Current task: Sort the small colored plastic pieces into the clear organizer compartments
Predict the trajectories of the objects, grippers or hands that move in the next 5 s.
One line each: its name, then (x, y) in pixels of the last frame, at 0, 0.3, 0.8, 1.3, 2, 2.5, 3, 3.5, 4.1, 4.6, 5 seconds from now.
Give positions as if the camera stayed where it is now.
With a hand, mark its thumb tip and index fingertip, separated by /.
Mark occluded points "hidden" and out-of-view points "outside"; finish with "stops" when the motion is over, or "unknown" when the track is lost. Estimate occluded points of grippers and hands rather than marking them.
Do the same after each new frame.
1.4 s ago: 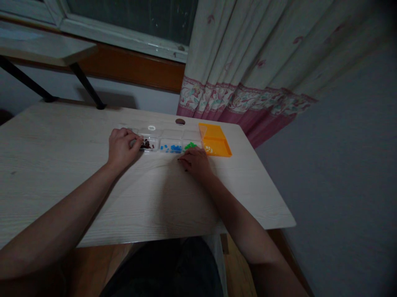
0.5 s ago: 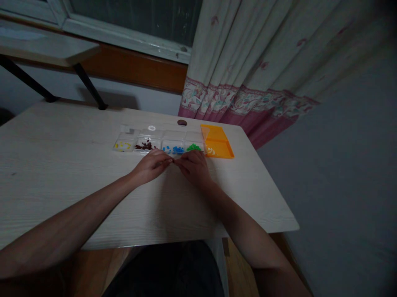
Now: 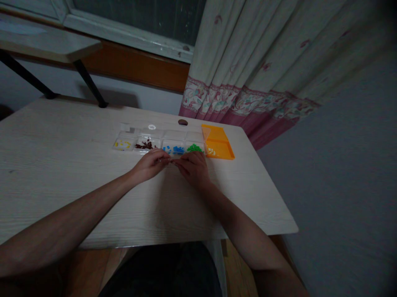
small brown plastic piece: (172, 161) (169, 157) (168, 156) (151, 142) hidden hidden hidden hidden hidden hidden hidden
small brown plastic piece: hidden (185, 159) (185, 159) (185, 159) (186, 158) (177, 160) (172, 162) (172, 161) (169, 158) (147, 140) hidden
left hand: (171, 160)/(169, 164) (168, 155)/(166, 159) (167, 155)/(167, 157) (150, 141)/(148, 144) (145, 140)/(147, 140) (173, 165)/(177, 154) (171, 165)/(173, 161) (170, 163)/(174, 160) (168, 159)/(166, 159) (146, 139)/(143, 138) (142, 138)/(144, 137)
right hand: (175, 164)/(173, 163) (195, 153)/(192, 153) (190, 160)/(187, 158) (186, 161)/(185, 158) (186, 158)/(185, 158) (178, 158)/(177, 161) (174, 161)/(172, 165) (183, 156)/(178, 158) (188, 162)/(187, 161) stops

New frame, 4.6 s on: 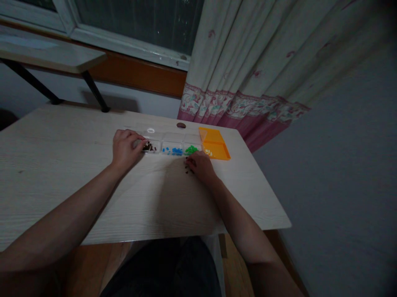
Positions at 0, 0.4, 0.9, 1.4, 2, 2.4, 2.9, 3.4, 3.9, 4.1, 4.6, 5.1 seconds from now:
small brown plastic piece: hidden hidden (191, 163) (189, 164) (169, 164) (165, 159) (164, 161) (165, 160) (166, 159) (162, 155) (150, 144) hidden
small brown plastic piece: hidden (187, 158) (187, 158) (187, 158) (187, 158) (187, 158) (187, 158) (187, 158) (188, 159) (188, 157) (193, 152) (185, 158)
left hand: (147, 141)/(144, 139) (143, 140)/(144, 139) (166, 160)/(169, 160) (167, 162)/(170, 162) (169, 165)/(173, 162) (165, 161)/(166, 156) (164, 161)/(164, 160) (166, 161)/(163, 161) (166, 160)/(163, 160) (164, 156)/(160, 158) (149, 144)/(149, 146) (171, 160)/(173, 160)
right hand: (186, 161)/(187, 162) (188, 160)/(188, 161) (194, 162)/(190, 163) (192, 163)/(190, 164) (183, 163)/(180, 164) (187, 160)/(185, 161) (196, 155)/(193, 156) (189, 159)/(188, 158) (190, 160)/(188, 160) (192, 158)/(189, 158) (195, 154)/(190, 152) (186, 159)/(184, 157)

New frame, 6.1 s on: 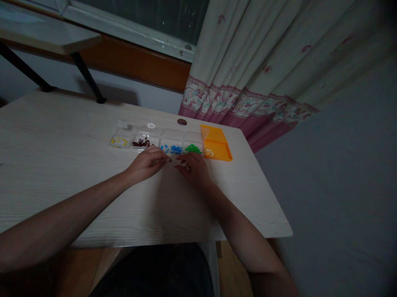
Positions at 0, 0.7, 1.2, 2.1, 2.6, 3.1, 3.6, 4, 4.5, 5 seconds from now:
small brown plastic piece: (170, 160) (148, 140) hidden hidden hidden hidden hidden hidden hidden hidden
small brown plastic piece: (185, 167) (185, 167) (184, 166) (175, 164) (172, 163) (171, 162) (171, 160) (166, 166) stops
small brown plastic piece: hidden hidden hidden hidden hidden (190, 168) (189, 164) (188, 158) stops
left hand: (168, 161)/(170, 162) (148, 139)/(147, 142) (148, 140)/(145, 142) (172, 164)/(173, 168) (173, 163)/(171, 169) (169, 164)/(172, 163) (168, 162)/(171, 161) (166, 159)/(166, 167) (166, 157)/(164, 167) (167, 161)/(166, 168)
right hand: (175, 166)/(176, 160) (189, 165)/(186, 165) (186, 166)/(184, 166) (177, 165)/(174, 165) (177, 166)/(172, 164) (191, 166)/(189, 165) (191, 164)/(188, 164) (190, 159)/(187, 156) (190, 158)/(191, 159) (189, 159)/(191, 161)

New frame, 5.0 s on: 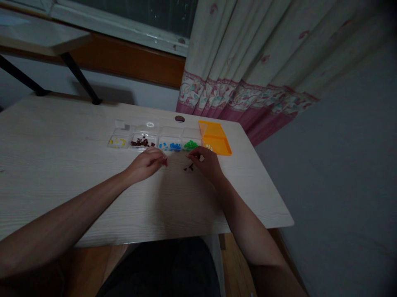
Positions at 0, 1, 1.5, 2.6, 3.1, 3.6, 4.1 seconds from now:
small brown plastic piece: (166, 165) (143, 138) hidden hidden hidden hidden hidden
small brown plastic piece: (189, 157) (186, 157) (170, 164) (144, 137) hidden hidden hidden
small brown plastic piece: (190, 167) (190, 167) (190, 167) (190, 167) (187, 163) (181, 160) (169, 162)
left hand: (166, 159)/(166, 166) (144, 140)/(145, 135) (171, 162)/(170, 169) (142, 137)/(143, 135) (142, 138)/(143, 139) (160, 152)/(165, 151) (169, 165)/(171, 162)
right hand: (188, 155)/(190, 157) (187, 158)/(185, 158) (170, 165)/(170, 164) (190, 165)/(188, 166) (190, 163)/(188, 163) (186, 160)/(184, 161) (173, 162)/(172, 163)

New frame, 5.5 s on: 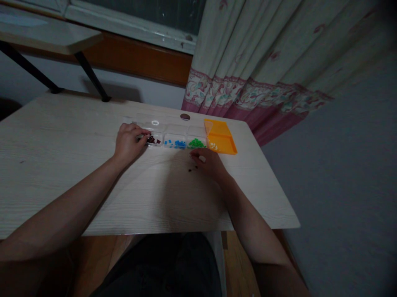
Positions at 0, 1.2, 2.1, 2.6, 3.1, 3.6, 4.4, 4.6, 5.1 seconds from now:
small brown plastic piece: (191, 154) (176, 159) (155, 136) (148, 132) hidden hidden hidden hidden hidden
small brown plastic piece: (190, 170) (190, 170) (190, 170) (189, 170) (188, 163) (189, 156) (174, 156) (175, 154) (163, 144)
left hand: (148, 135)/(149, 132) (177, 162)/(177, 163) (155, 136)/(154, 139) (148, 131)/(146, 133) (149, 133)/(148, 134) (148, 134)/(147, 134) (176, 156)/(174, 161) (176, 155)/(175, 159) (162, 145)/(163, 144)
right hand: (193, 157)/(190, 156) (176, 164)/(176, 159) (193, 170)/(189, 169) (191, 170)/(189, 171) (189, 163)/(188, 164) (189, 157)/(189, 157) (178, 157)/(175, 156) (178, 156)/(175, 155) (191, 149)/(186, 147)

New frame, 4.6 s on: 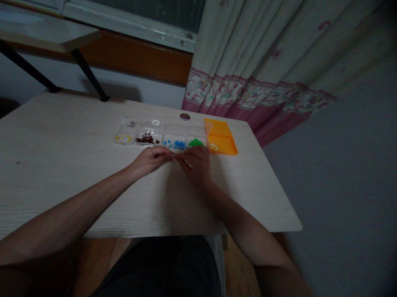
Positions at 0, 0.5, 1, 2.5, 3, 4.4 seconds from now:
small brown plastic piece: (174, 155) (162, 144) (149, 135) hidden hidden hidden
small brown plastic piece: hidden hidden (196, 168) (169, 148) (158, 136) hidden
left hand: (175, 156)/(174, 160) (161, 145)/(162, 144) (145, 137)/(148, 133) (168, 149)/(168, 148) (154, 139)/(159, 135) (123, 134)/(128, 124)
right hand: (177, 157)/(174, 156) (190, 150)/(186, 148) (202, 167)/(198, 167) (182, 155)/(178, 151) (185, 151)/(183, 150) (185, 154)/(182, 150)

